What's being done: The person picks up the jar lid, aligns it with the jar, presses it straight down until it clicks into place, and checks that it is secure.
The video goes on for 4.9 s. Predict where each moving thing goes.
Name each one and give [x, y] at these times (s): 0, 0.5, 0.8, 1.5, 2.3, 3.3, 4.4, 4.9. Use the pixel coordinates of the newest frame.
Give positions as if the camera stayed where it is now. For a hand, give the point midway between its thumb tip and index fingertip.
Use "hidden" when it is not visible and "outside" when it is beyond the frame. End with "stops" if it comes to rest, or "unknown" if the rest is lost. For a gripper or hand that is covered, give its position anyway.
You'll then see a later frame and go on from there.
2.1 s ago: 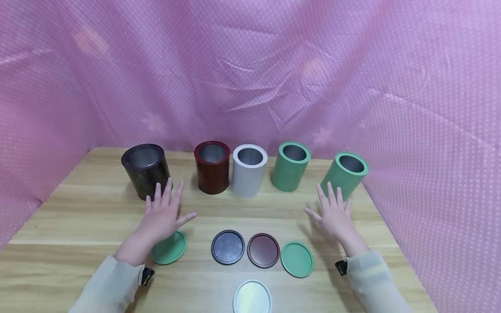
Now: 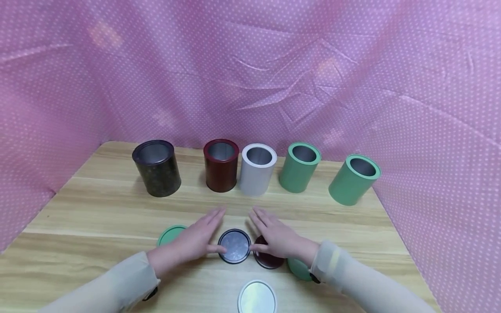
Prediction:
black round lid: [234, 246] [234, 246] [234, 246] [236, 249] [234, 246] [234, 238] [203, 207] [191, 193]
left hand: [224, 228] [226, 238] [228, 243] [227, 248] [226, 244] [228, 237] [194, 206] [181, 193]
right hand: [246, 229] [245, 236] [247, 240] [244, 246] unknown

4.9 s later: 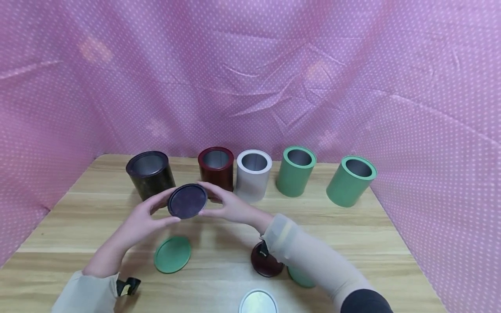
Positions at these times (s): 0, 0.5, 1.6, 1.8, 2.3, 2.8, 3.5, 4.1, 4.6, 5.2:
black round lid: [187, 201] [172, 185] [156, 160] [154, 163] [148, 158] [146, 160] [147, 166] [148, 167] [147, 161] [148, 162]
left hand: [176, 202] [161, 186] [142, 162] [140, 163] [133, 158] [130, 159] [132, 167] [133, 168] [134, 162] [136, 162]
right hand: [195, 197] [179, 182] [164, 161] [163, 161] [155, 157] [151, 158] [151, 165] [152, 165] unknown

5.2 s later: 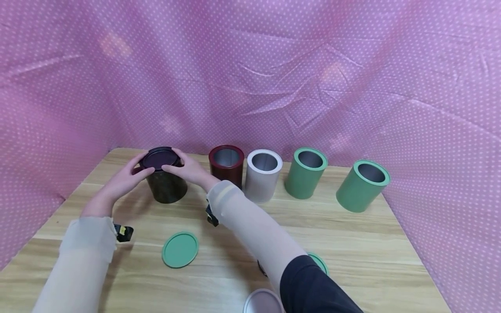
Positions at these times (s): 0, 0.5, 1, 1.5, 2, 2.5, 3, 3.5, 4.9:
left hand: [148, 159] [148, 163] [147, 162] [147, 163] [147, 163] [148, 163] [152, 166] [180, 178] [268, 246]
right hand: [164, 157] [164, 160] [164, 160] [164, 160] [164, 160] [169, 160] [180, 178] [212, 200] [287, 248]

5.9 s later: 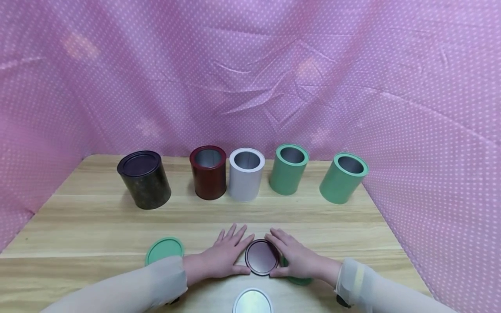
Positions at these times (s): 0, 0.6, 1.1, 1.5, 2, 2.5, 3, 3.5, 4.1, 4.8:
dark red round lid: [262, 257] [262, 257] [254, 251] [255, 252] [255, 251] [256, 251] [253, 256] [252, 254] [248, 243] [242, 218]
left hand: [250, 252] [245, 249] [246, 250] [246, 251] [246, 252] [245, 252] [244, 257] [243, 254] [242, 239] [232, 214]
right hand: [264, 254] [260, 251] [260, 251] [260, 252] [260, 252] [260, 252] [259, 255] [257, 253] [255, 241] [249, 218]

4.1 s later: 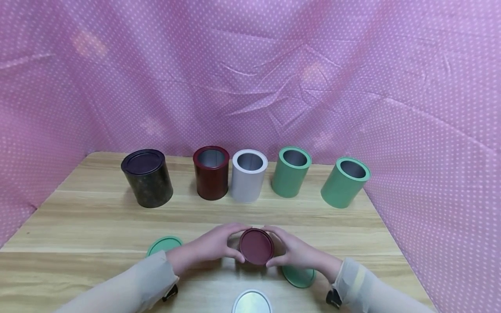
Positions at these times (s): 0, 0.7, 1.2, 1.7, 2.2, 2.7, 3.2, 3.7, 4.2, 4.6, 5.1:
dark red round lid: [256, 247] [251, 222] [239, 203] [230, 186] [222, 173] [217, 162] [213, 154] [212, 148] [212, 150] stops
left hand: [247, 242] [238, 217] [225, 200] [214, 183] [208, 170] [203, 160] [200, 151] [199, 146] [200, 148] stops
right hand: [259, 245] [255, 221] [244, 203] [235, 185] [228, 172] [223, 161] [218, 151] [216, 148] [215, 149] stops

